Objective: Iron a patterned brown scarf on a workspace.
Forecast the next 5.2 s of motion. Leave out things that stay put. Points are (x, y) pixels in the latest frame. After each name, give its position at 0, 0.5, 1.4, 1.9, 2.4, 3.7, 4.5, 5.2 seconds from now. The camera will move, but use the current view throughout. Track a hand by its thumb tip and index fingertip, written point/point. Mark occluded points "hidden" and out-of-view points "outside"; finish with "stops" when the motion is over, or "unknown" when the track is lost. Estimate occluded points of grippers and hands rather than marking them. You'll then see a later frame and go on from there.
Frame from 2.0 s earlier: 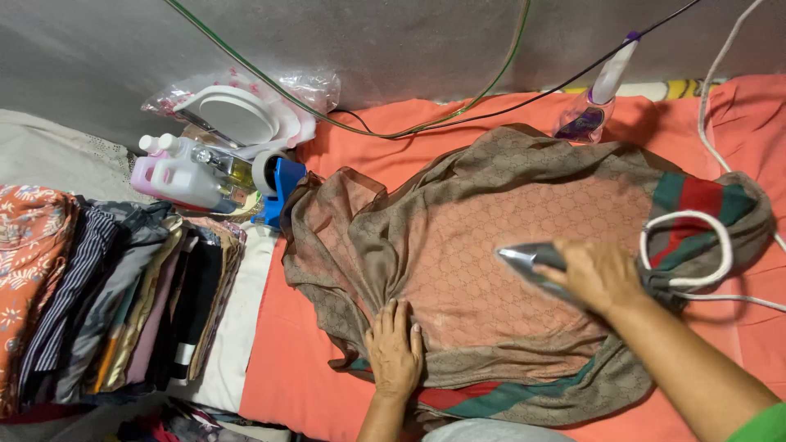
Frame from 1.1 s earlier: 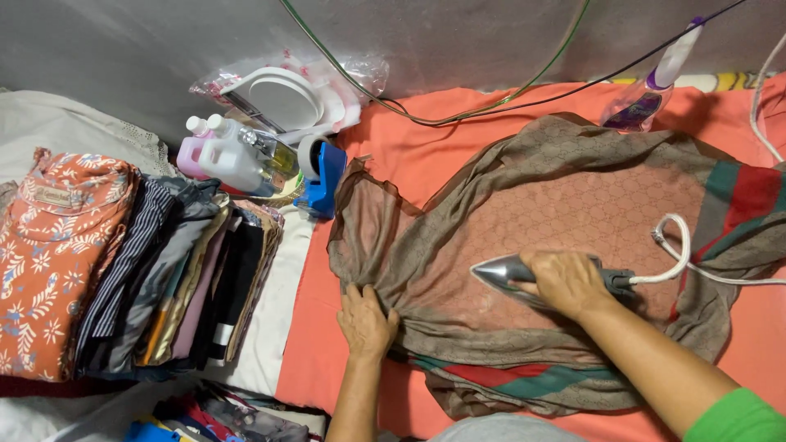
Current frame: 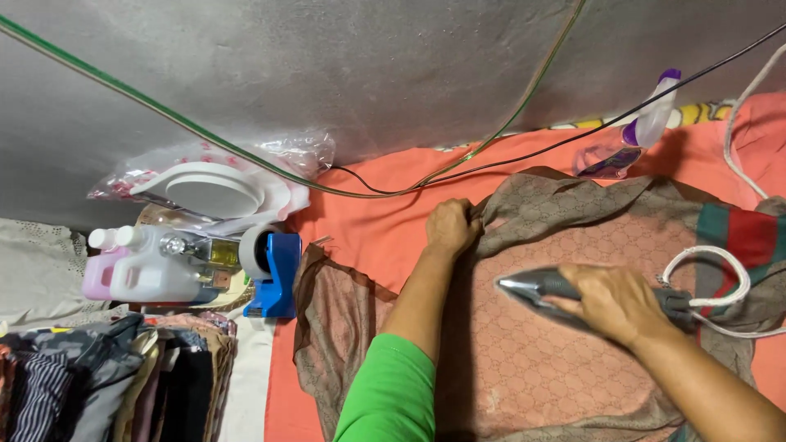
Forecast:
brown patterned scarf with red and green stripes: (540, 338) (526, 322) (501, 319) (499, 320) (493, 317) (500, 335) (530, 348) (522, 354)
gray electric iron with white cord: (592, 302) (556, 256) (482, 272) (488, 265) (442, 255) (471, 356) (619, 419) outside
left hand: (480, 222)/(466, 213) (404, 184)/(393, 172) (349, 320)/(336, 300) (370, 297)/(358, 272) (415, 348)/(386, 307) (380, 378)/(369, 357) (482, 391)/(481, 379) (278, 374)/(274, 366)
right hand: (545, 303)/(550, 276) (511, 262)/(534, 243) (456, 286)/(470, 274) (462, 268)/(482, 247) (420, 261)/(436, 242) (445, 355)/(456, 337) (558, 388)/(586, 369) (743, 422)/outside

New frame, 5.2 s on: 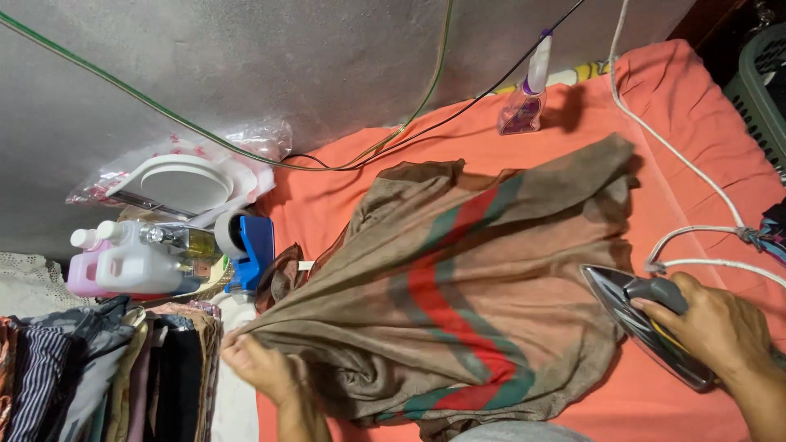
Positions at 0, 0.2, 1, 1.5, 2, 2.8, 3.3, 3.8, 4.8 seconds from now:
brown patterned scarf with red and green stripes: (461, 289) (450, 292) (458, 288) (442, 298) (517, 121) (481, 253) (484, 278) (485, 283) (486, 284)
gray electric iron with white cord: (663, 325) (690, 338) (683, 245) stops
left hand: (245, 337)/(241, 331) (229, 346)/(224, 339) (414, 354)/(363, 322) (417, 344)/(414, 332) (421, 187)/(403, 158) (439, 332)/(434, 321) (466, 322)/(452, 304) (415, 393)/(415, 379) (510, 436)/(473, 428)
right hand: (637, 307)/(670, 285) (659, 317)/(692, 312) (600, 240)/(626, 205) (495, 330)/(479, 310) (738, 98)/(727, 89) (546, 271)/(568, 245) (518, 437)/(516, 429) (547, 397)/(544, 387) (626, 310)/(605, 311)

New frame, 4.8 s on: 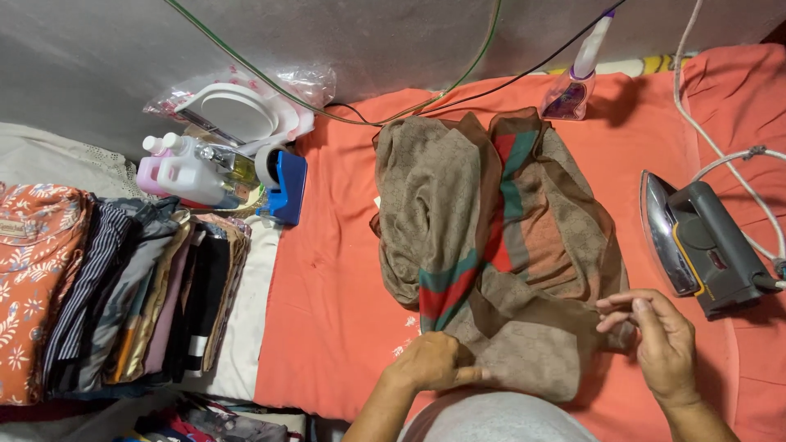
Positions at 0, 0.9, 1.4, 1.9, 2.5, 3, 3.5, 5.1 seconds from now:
brown patterned scarf with red and green stripes: (497, 252) (500, 235) (512, 242) (502, 253) (487, 253) (480, 251) (471, 246) (501, 235)
left hand: (484, 390)/(452, 376) (440, 322)/(429, 313) (372, 324)/(372, 316) (335, 327)/(323, 326) (420, 249)/(409, 249) (383, 270)/(384, 267) (467, 317)/(461, 289) (368, 318)/(383, 296)
right hand: (631, 305)/(609, 302) (716, 293)/(710, 290) unknown

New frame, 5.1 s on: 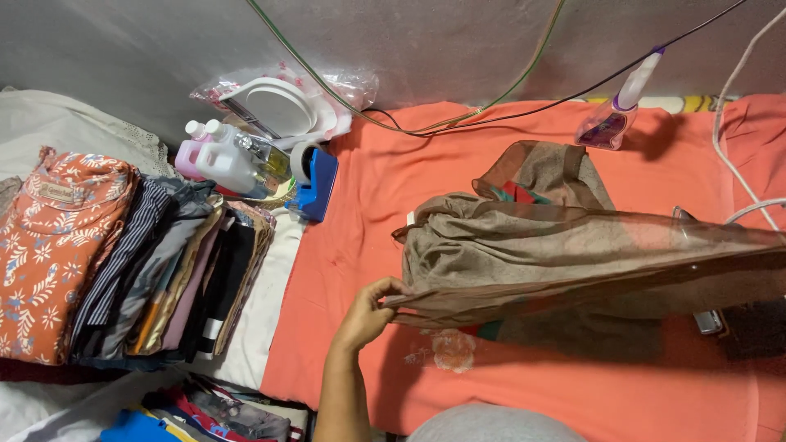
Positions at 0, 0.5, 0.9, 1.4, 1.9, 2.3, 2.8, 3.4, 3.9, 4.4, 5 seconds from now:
brown patterned scarf with red and green stripes: (534, 252) (531, 263) (477, 151) (493, 112) (506, 221) (503, 270) (497, 267) (469, 225) (453, 216) (452, 208) (466, 217)
left hand: (392, 317)/(409, 298) (439, 299)/(425, 271) (365, 166)/(356, 144) (297, 161)/(293, 141) (361, 300)/(367, 288) (386, 380)/(385, 378) (382, 297)/(371, 293) (396, 169)/(392, 164) (461, 192)/(454, 168) (375, 225)/(355, 201) (345, 230)/(339, 216)

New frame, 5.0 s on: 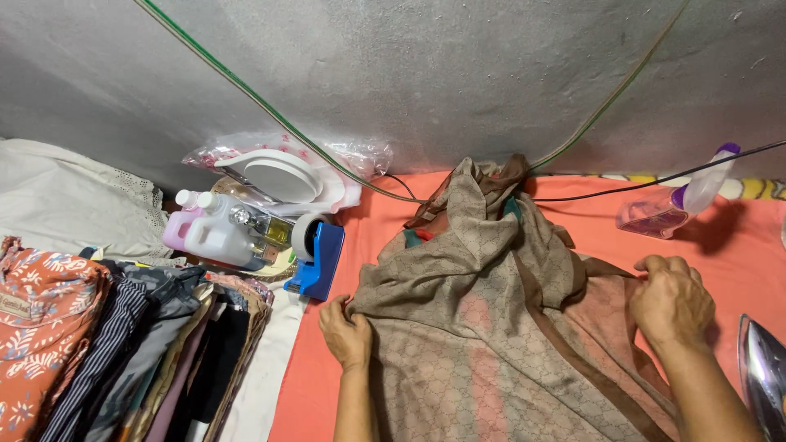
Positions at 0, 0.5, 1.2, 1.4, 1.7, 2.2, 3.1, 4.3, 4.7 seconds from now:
brown patterned scarf with red and green stripes: (497, 313) (500, 313) (515, 330) (520, 343) (521, 357) (525, 373) (528, 381) (555, 392) (564, 402)
left hand: (353, 315)/(346, 298) (409, 259)/(401, 257) (382, 350)/(361, 344) (402, 391)/(382, 389) (417, 420)/(386, 415) (395, 439)/(374, 434) outside/(397, 431) outside outside
right hand: (645, 276)/(643, 266) (512, 230)/(511, 211) (656, 336)/(661, 321) (640, 381)/(668, 376) (678, 436)/(707, 425) outside outside outside outside

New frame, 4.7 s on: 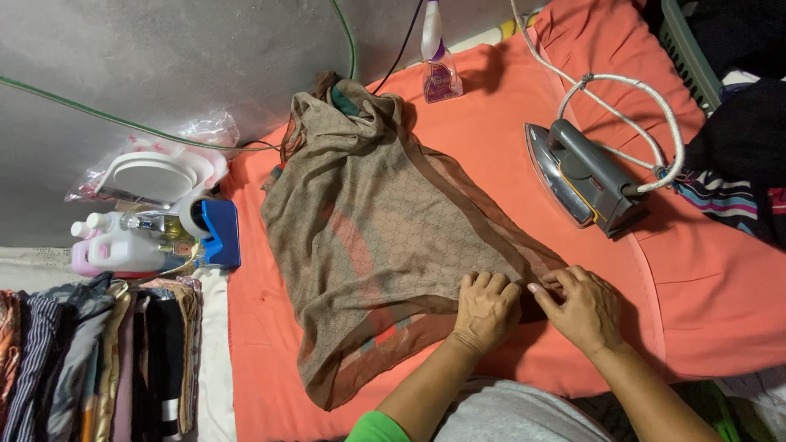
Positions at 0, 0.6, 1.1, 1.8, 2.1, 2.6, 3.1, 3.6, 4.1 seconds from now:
brown patterned scarf with red and green stripes: (387, 246) (378, 240) (385, 228) (386, 219) (387, 213) (390, 233) (384, 237) (398, 231) (404, 232)
left hand: (516, 303)/(515, 296) (521, 281)/(529, 268) (429, 148)/(430, 131) (411, 109)/(409, 104) (420, 124)/(433, 103) (477, 314)/(473, 299) (436, 298)/(438, 283) (314, 264)/(303, 272) (291, 258)/(290, 257)
right hand: (540, 288)/(547, 282) (567, 274)/(565, 268) (560, 278)/(568, 258) (561, 284)/(570, 267) (566, 270)/(579, 266) (584, 264)/(596, 265) (531, 256)/(534, 248) (462, 187)/(467, 177) (466, 166)/(472, 151)

